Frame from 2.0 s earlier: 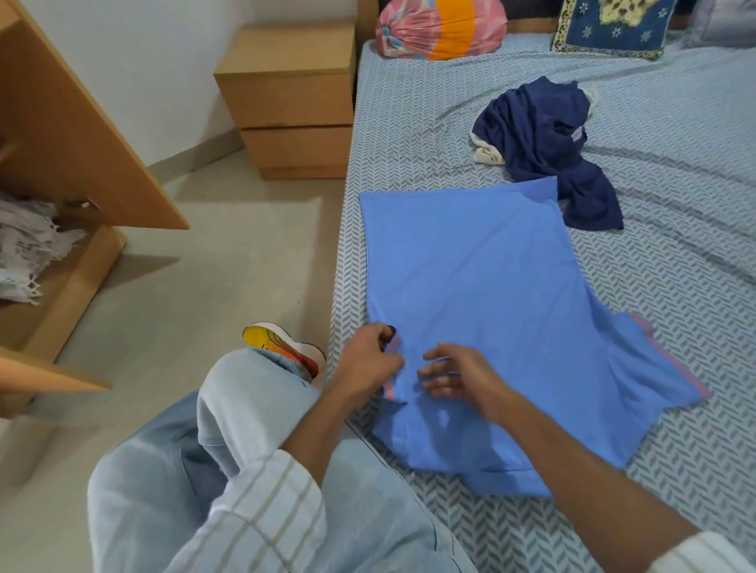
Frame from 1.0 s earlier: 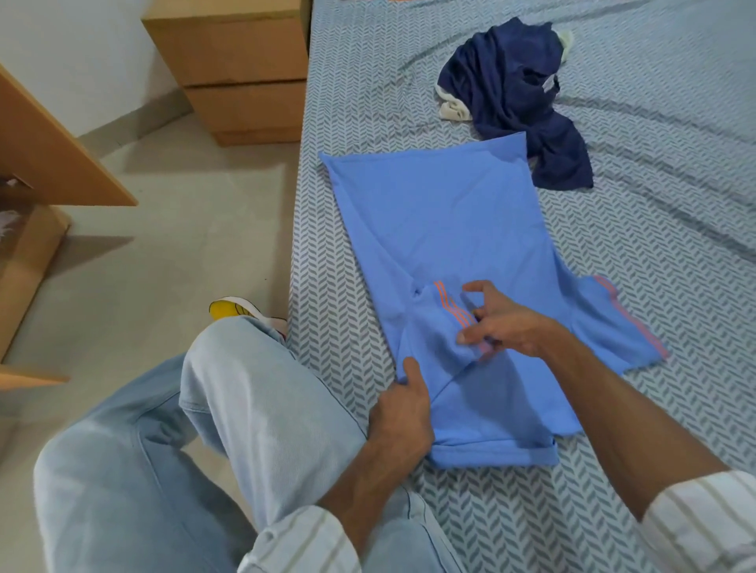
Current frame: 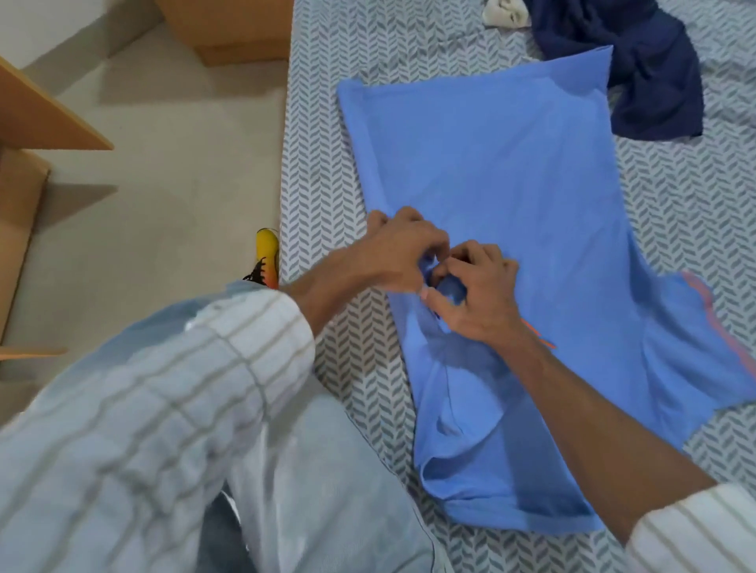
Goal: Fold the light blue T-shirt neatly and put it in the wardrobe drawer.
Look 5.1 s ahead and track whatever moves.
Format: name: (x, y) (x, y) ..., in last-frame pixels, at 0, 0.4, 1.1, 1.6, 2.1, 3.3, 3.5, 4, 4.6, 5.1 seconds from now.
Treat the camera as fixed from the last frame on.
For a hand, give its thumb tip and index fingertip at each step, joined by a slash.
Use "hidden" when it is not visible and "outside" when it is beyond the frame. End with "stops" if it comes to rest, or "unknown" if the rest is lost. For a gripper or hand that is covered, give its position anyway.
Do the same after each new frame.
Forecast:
light blue polo T-shirt: (520, 284) (526, 266) (522, 246) (529, 240) (523, 240) (541, 303) (544, 320) (535, 335) (529, 334) (538, 340)
left hand: (425, 274)/(440, 262) (389, 215)/(383, 211) (415, 67)/(408, 71) (436, 73)/(425, 77) (440, 70)/(421, 71) (432, 368)/(427, 379) (449, 404)/(439, 417) (467, 445)/(446, 451) (447, 478)/(431, 489) (451, 428)/(431, 414)
right hand: (419, 291)/(435, 283) (450, 283)/(455, 282) (462, 284)/(470, 289) (480, 278)/(481, 284) (513, 287)/(522, 278) (465, 364)/(475, 329) (446, 481)/(493, 486) (477, 485)/(492, 508) (460, 545)/(473, 523) (581, 468)/(587, 453)

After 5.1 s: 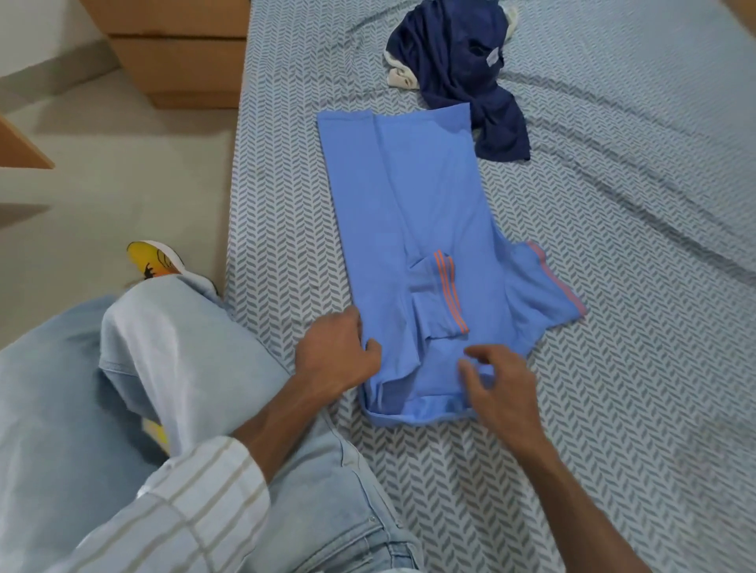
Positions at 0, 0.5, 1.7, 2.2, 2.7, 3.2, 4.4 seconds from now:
light blue polo T-shirt: (425, 266) (426, 261) (402, 261) (408, 256) (405, 261) (405, 255) (397, 255)
left hand: (369, 340)/(354, 334) (430, 344)/(418, 336) (379, 319)/(380, 337) (400, 263)/(393, 250) (421, 257)/(400, 266) (409, 261)/(401, 260) (409, 277)/(376, 284)
right hand: (463, 358)/(468, 352) (552, 276)/(558, 277) (491, 361)/(476, 325) (500, 343)/(488, 336) (431, 199)/(428, 199) (409, 120)/(420, 117) (441, 344)/(443, 278)

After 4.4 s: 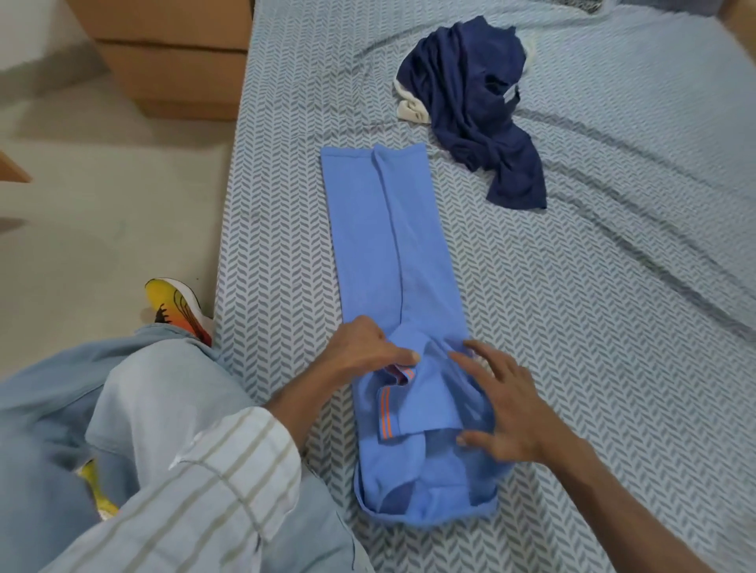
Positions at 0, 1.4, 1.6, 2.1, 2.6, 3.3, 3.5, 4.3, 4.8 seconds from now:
light blue polo T-shirt: (405, 325) (403, 311) (399, 297) (398, 296) (404, 303) (408, 313) (409, 316) (409, 319) (408, 323)
left hand: (417, 353)/(380, 360) (337, 157)/(329, 169) (329, 145)/(323, 156) (339, 153)/(332, 152) (330, 215)/(344, 204) (350, 202)/(342, 209) (352, 218)/(351, 218) (351, 245)/(356, 233) (338, 209)/(329, 214)
right hand: (451, 433)/(454, 352) (414, 155)/(423, 158) (423, 148)/(429, 152) (423, 150)/(428, 150) (466, 222)/(461, 211) (432, 201)/(439, 213) (436, 198)/(434, 217) (435, 240)/(426, 239) (435, 204)/(441, 205)

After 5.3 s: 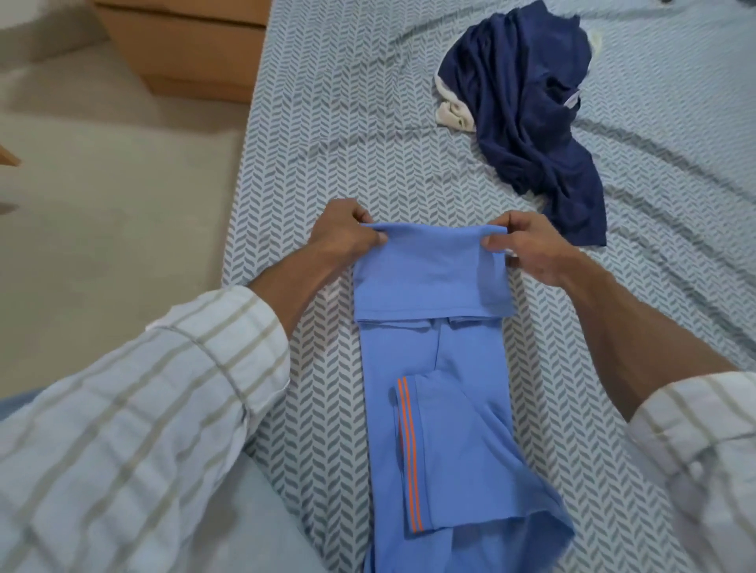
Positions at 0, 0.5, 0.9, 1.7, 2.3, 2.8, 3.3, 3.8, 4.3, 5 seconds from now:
light blue polo T-shirt: (439, 396) (476, 523) (472, 533) (458, 505) (475, 435) (410, 459) (403, 495) (399, 495) (401, 488) (398, 476)
left hand: (377, 242)/(367, 231) (387, 471)/(399, 469) outside (419, 464)/(377, 416) (397, 439)/(399, 374) (333, 517)/(344, 484) (321, 559)/(337, 536) (336, 408)/(368, 387) (363, 432)/(364, 434) outside/(468, 572)
right hand: (482, 246)/(491, 242) (586, 455)/(598, 457) outside (489, 461)/(501, 427) (526, 439)/(530, 369) (473, 470)/(461, 448) outside/(450, 558) (365, 425)/(371, 436) (436, 435)/(407, 418) (491, 405)/(492, 410)

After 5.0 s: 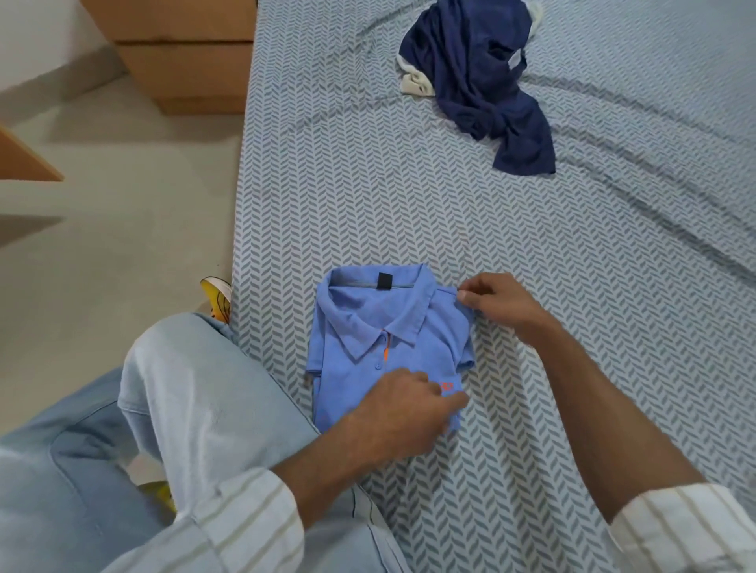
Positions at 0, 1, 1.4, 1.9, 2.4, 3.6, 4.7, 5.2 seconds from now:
left hand: (431, 426)/(446, 407) (326, 341)/(314, 353) (316, 328)/(314, 330) (315, 328)/(310, 337) (322, 324)/(318, 329) (329, 323)/(314, 338) (336, 333)/(312, 342) (327, 403)/(308, 372)
right hand: (458, 292)/(461, 298) (452, 337)/(477, 358) (447, 326)/(467, 335) (458, 332)/(465, 335) (340, 287)/(352, 283) (339, 281)/(339, 291) (434, 290)/(456, 272) (432, 398)/(451, 374)

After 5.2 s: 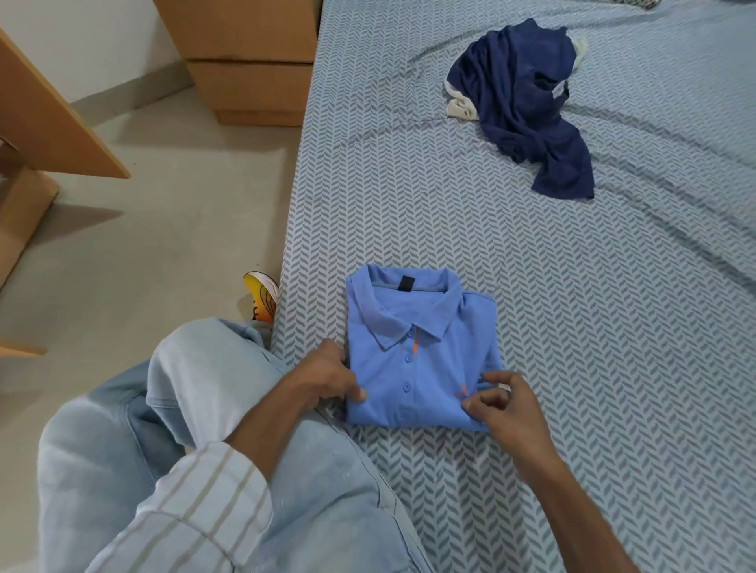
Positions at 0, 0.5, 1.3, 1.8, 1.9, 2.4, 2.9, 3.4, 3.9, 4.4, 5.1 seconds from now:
light blue polo T-shirt: (418, 352) (421, 362) (426, 365) (332, 258) (285, 249) (50, 255) outside hidden hidden outside outside
left hand: (364, 397)/(345, 367) (358, 314)/(343, 324) (385, 332)/(383, 318) (259, 247)/(267, 231) (198, 237)/(207, 218) outside outside unknown
right hand: (464, 403)/(483, 382) (491, 331)/(508, 334) (460, 352)/(457, 330) (393, 228)/(379, 207) (344, 213)/(332, 190) (87, 202)/(94, 197) outside unknown

